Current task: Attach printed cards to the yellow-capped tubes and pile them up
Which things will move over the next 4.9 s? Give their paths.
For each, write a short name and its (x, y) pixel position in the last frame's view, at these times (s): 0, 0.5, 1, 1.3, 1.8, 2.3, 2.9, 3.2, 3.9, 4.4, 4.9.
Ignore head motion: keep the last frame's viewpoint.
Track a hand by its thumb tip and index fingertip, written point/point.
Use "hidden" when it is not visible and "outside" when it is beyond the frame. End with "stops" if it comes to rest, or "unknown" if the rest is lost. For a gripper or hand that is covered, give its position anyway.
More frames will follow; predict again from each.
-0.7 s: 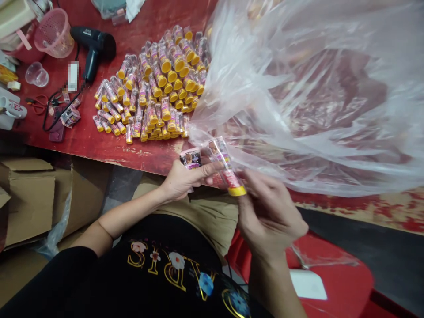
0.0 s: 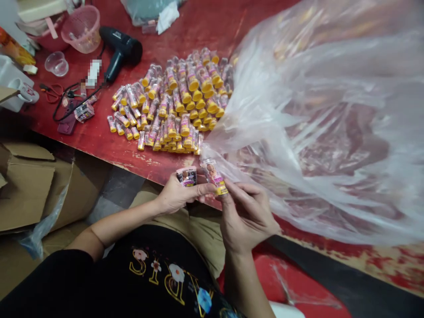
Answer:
stack of printed cards: (187, 177) (148, 179) (199, 195) (225, 213) (233, 241) (274, 291) (271, 297) (255, 279) (261, 170) (264, 176) (259, 175)
yellow-capped tube: (216, 177) (194, 135) hidden hidden hidden hidden hidden hidden hidden hidden hidden
left hand: (223, 187)/(211, 178) (159, 165)/(163, 165) (227, 194)/(216, 191) (273, 234)/(249, 215) (295, 287)/(255, 241) outside/(302, 287) outside/(264, 294) outside/(272, 296) (282, 179)/(275, 175) (267, 180)/(263, 180) (265, 177)/(262, 177)
right hand: (221, 190)/(228, 179) (193, 142)/(190, 126) (225, 228)/(225, 217) (215, 230)/(213, 216) (209, 244)/(216, 231) (265, 316)/(249, 275) outside/(251, 285) (264, 301)/(244, 269) outside/(283, 305) outside/(304, 298) (279, 280)/(275, 259)

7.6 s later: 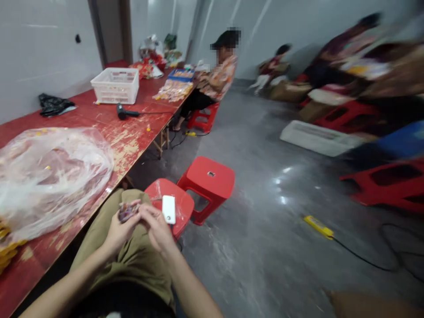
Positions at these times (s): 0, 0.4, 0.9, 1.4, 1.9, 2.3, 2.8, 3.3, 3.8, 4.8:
stack of printed cards: (129, 211) (95, 204) (92, 207) (60, 213) (44, 204) (51, 203) (75, 202) (76, 206) (78, 211) (81, 214)
yellow-capped tube: hidden hidden hidden hidden hidden (92, 170) (106, 196) (109, 205) (108, 207) (101, 208)
printed card sleeve: hidden (136, 196) (113, 198) (83, 202) (61, 199) (67, 198) (92, 197) (95, 202) (93, 203) (99, 207)
left hand: (143, 209)/(141, 201) (101, 194)/(111, 204) (100, 197)/(104, 203) (69, 199)/(71, 211) (50, 190)/(56, 201) (60, 192)/(59, 206) (85, 189)/(84, 201) (85, 192)/(86, 205) (86, 199)/(91, 208) (90, 207)/(95, 215)
right hand: (143, 203)/(141, 208) (131, 190)/(134, 187) (105, 204)/(111, 194) (78, 201)/(78, 198) (70, 172)/(66, 171) (78, 174)/(81, 175) (103, 200)/(94, 191) (108, 208)/(98, 197) (105, 214)/(96, 201) (99, 212)/(95, 203)

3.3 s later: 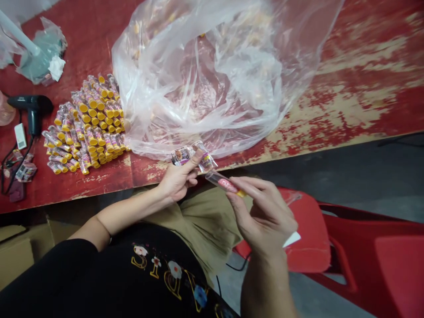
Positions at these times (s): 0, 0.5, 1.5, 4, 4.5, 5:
stack of printed cards: (185, 156) (183, 164) (187, 174) hidden (143, 161) (172, 147)
yellow-capped tube: (225, 184) (219, 183) (208, 177) (129, 143) (129, 143) hidden
printed card sleeve: (204, 160) (201, 161) (206, 174) (128, 141) (128, 141) hidden
left hand: (217, 151)/(195, 162) (212, 166)/(198, 169) (215, 188)/(200, 185) unknown
right hand: (227, 195)/(235, 180) (214, 195)/(223, 179) (210, 188)/(215, 176) unknown

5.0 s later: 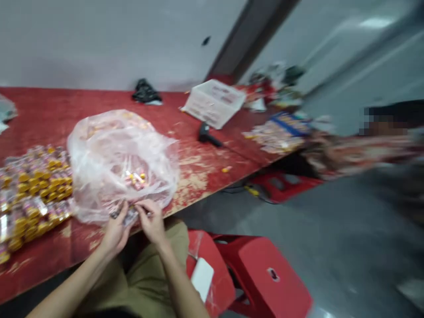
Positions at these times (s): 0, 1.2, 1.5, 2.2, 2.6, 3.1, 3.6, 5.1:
stack of printed cards: (121, 211) (111, 207) (111, 211) (112, 221) (117, 228) (108, 236) (84, 236) (115, 212)
yellow-capped tube: hidden (145, 180) (148, 214) (138, 223) (134, 224) (122, 228) (98, 218) hidden
left hand: (133, 200)/(131, 200) (125, 196)/(117, 206) (125, 199)/(118, 208) (129, 215)/(125, 220) (134, 225)/(132, 230) (126, 239)/(124, 233) (93, 232)/(102, 230) (127, 200)/(128, 201)
right hand: (138, 204)/(134, 208) (144, 184)/(146, 183) (146, 219)/(146, 208) (142, 236)/(143, 221) (140, 237)/(140, 221) (127, 234)/(127, 229) (104, 221)/(103, 215) (126, 213)/(128, 213)

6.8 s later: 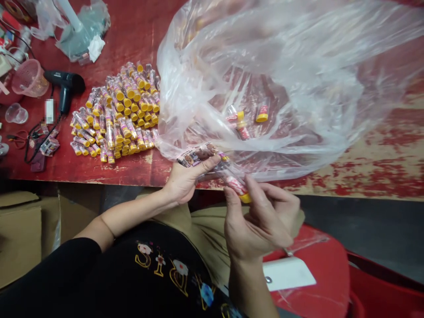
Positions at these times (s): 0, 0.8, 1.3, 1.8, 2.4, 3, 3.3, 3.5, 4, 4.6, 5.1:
stack of printed cards: (195, 156) (191, 162) (191, 163) (191, 161) (196, 168) (195, 180) (193, 179) (181, 173) (161, 166) (143, 174) (175, 155)
yellow-capped tube: (235, 185) (237, 184) (229, 186) (231, 184) (227, 177) (215, 179) (210, 176) (204, 174) (182, 163) (152, 137) (152, 137)
left hand: (225, 154)/(211, 152) (214, 157)/(211, 156) (226, 169)/(217, 156) (223, 161)/(215, 162) (231, 172)/(223, 171) (228, 197)/(218, 189) (222, 192)/(215, 186) (208, 180)/(206, 168) (175, 163)/(176, 148) (153, 165)/(156, 164) (191, 146)/(189, 148)
right hand: (227, 189)/(247, 175) (232, 193)/(252, 183) (230, 199)/(242, 190) (233, 194)/(241, 186) (231, 193)/(233, 184) (222, 188)/(226, 181) (218, 187)/(224, 178) (209, 181)/(213, 174) (185, 170)/(185, 162) (194, 134)/(194, 127) (227, 117)/(229, 116)

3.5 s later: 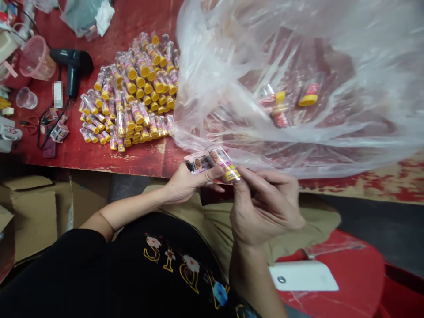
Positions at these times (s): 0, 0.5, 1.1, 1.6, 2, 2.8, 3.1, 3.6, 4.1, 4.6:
stack of printed cards: (198, 163) (174, 155) (153, 164) (191, 143) (205, 141) (203, 145) (203, 148) (203, 149) (210, 153) (213, 160)
yellow-capped tube: (225, 165) (199, 152) (164, 122) stops
yellow-capped tube: hidden hidden hidden (273, 94) (257, 146) (252, 178) (267, 176) (274, 185) (256, 173) (247, 164)
left hand: (234, 173)/(229, 159) (193, 152)/(192, 135) (164, 154)/(168, 153) (212, 132)/(209, 135) (232, 130)/(218, 133) (240, 129)/(218, 137) (235, 133)/(220, 144) (232, 136)/(221, 141) (253, 146)/(235, 152) (263, 174)/(237, 171)
right hand: (232, 175)/(238, 166) (202, 160)/(204, 152) (215, 118)/(215, 110) (257, 97)/(260, 96) (257, 136)/(243, 135) (240, 182)/(253, 170) (258, 180)/(270, 170) (261, 182)/(273, 175) (251, 185)/(270, 165) (251, 180)/(263, 168)

